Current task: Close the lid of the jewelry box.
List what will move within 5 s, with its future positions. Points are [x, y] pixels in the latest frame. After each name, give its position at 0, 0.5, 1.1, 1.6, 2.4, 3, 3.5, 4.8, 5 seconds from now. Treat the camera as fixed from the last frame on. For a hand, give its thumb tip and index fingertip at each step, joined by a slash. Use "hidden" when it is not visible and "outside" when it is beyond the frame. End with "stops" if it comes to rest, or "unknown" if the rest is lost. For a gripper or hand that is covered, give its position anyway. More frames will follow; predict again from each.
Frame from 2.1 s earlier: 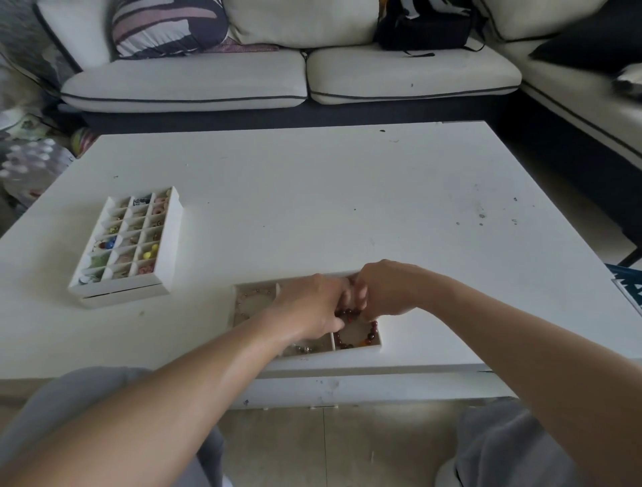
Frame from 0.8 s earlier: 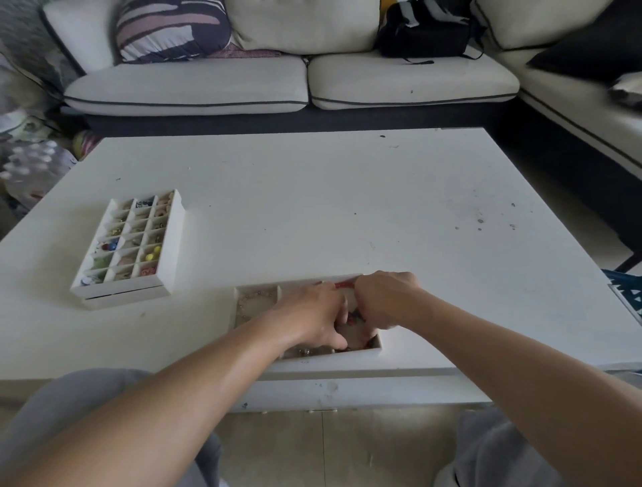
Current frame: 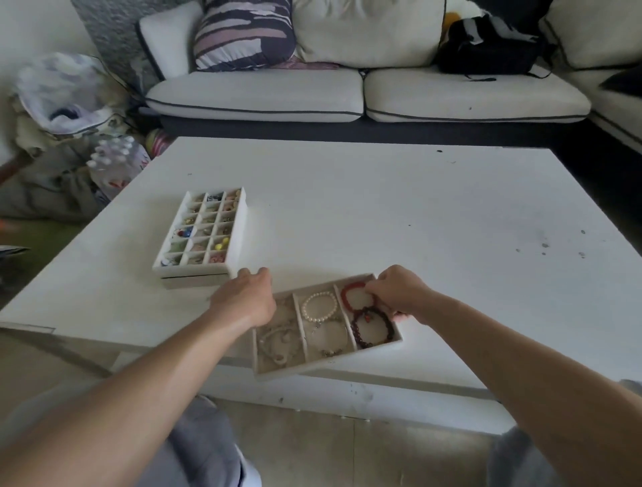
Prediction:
three-compartment bracelet tray: [323, 323] [289, 310] [304, 322] stops
small-grid earring tray: [203, 230] [203, 230] [202, 227] [204, 230] [226, 239] [230, 241] [213, 229] [229, 235] [233, 224]
shallow beige jewelry tray: [201, 271] [201, 271] [208, 268] [220, 253] [237, 264] [242, 266] [240, 262] [243, 263] [247, 253]
left hand: [263, 293]/[265, 281] [216, 292]/[213, 305] [183, 253]/[186, 258] [177, 258]/[179, 251] [174, 244]/[180, 246] [170, 259]/[181, 270] [153, 260]/[163, 265] [167, 260]/[175, 270] [171, 247]/[179, 258]
right hand: [374, 288]/[379, 300] [318, 257]/[326, 270] [227, 188]/[248, 180] [235, 189]/[258, 206] [286, 217]/[280, 229] [290, 232]/[288, 231] [287, 227]/[287, 224] [276, 207]/[269, 217] [286, 200]/[276, 208]

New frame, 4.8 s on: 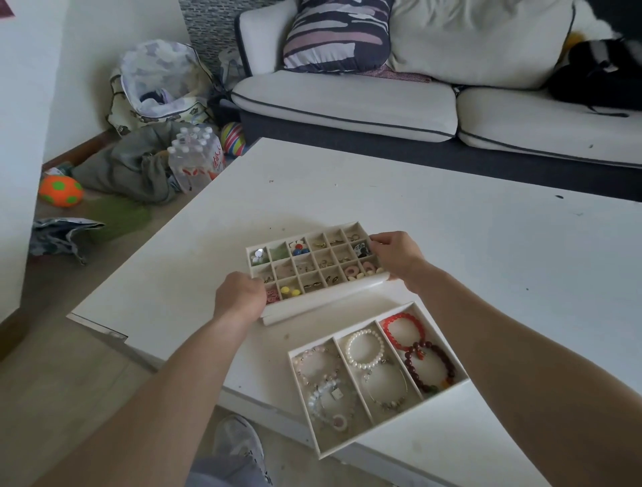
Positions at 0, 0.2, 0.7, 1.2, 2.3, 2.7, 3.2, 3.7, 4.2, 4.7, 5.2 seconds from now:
three-compartment bracelet tray: [376, 376] [376, 376] [376, 376] [376, 376] [481, 386] [514, 376] [531, 391] [531, 391] [531, 391] [532, 390] [545, 377]
small-grid earring tray: [316, 265] [328, 258] [381, 330] [385, 364] [504, 354] [564, 332] [553, 327] [553, 333] [546, 329] [553, 335] [564, 319]
shallow beige jewelry tray: [325, 298] [335, 292] [391, 377] [400, 407] [505, 398] [543, 376] [538, 377] [541, 385] [533, 380] [537, 381] [549, 367]
left hand: [249, 284]/[256, 297] [258, 274]/[266, 289] [300, 345]/[294, 367] [304, 386]/[301, 414] [478, 395]/[487, 431] [581, 411]/[610, 441] [475, 294]/[458, 297] [474, 310]/[460, 308] [473, 301]/[458, 300] [485, 303]/[474, 307] [493, 296]/[472, 298]
right hand: [373, 243]/[362, 252] [389, 239]/[379, 247] [454, 298]/[441, 296] [459, 323]/[440, 326] [573, 348]/[538, 369] outside/[633, 383] outside/[638, 386] outside [639, 368]/[605, 363] outside/[608, 363] outside/[614, 328]

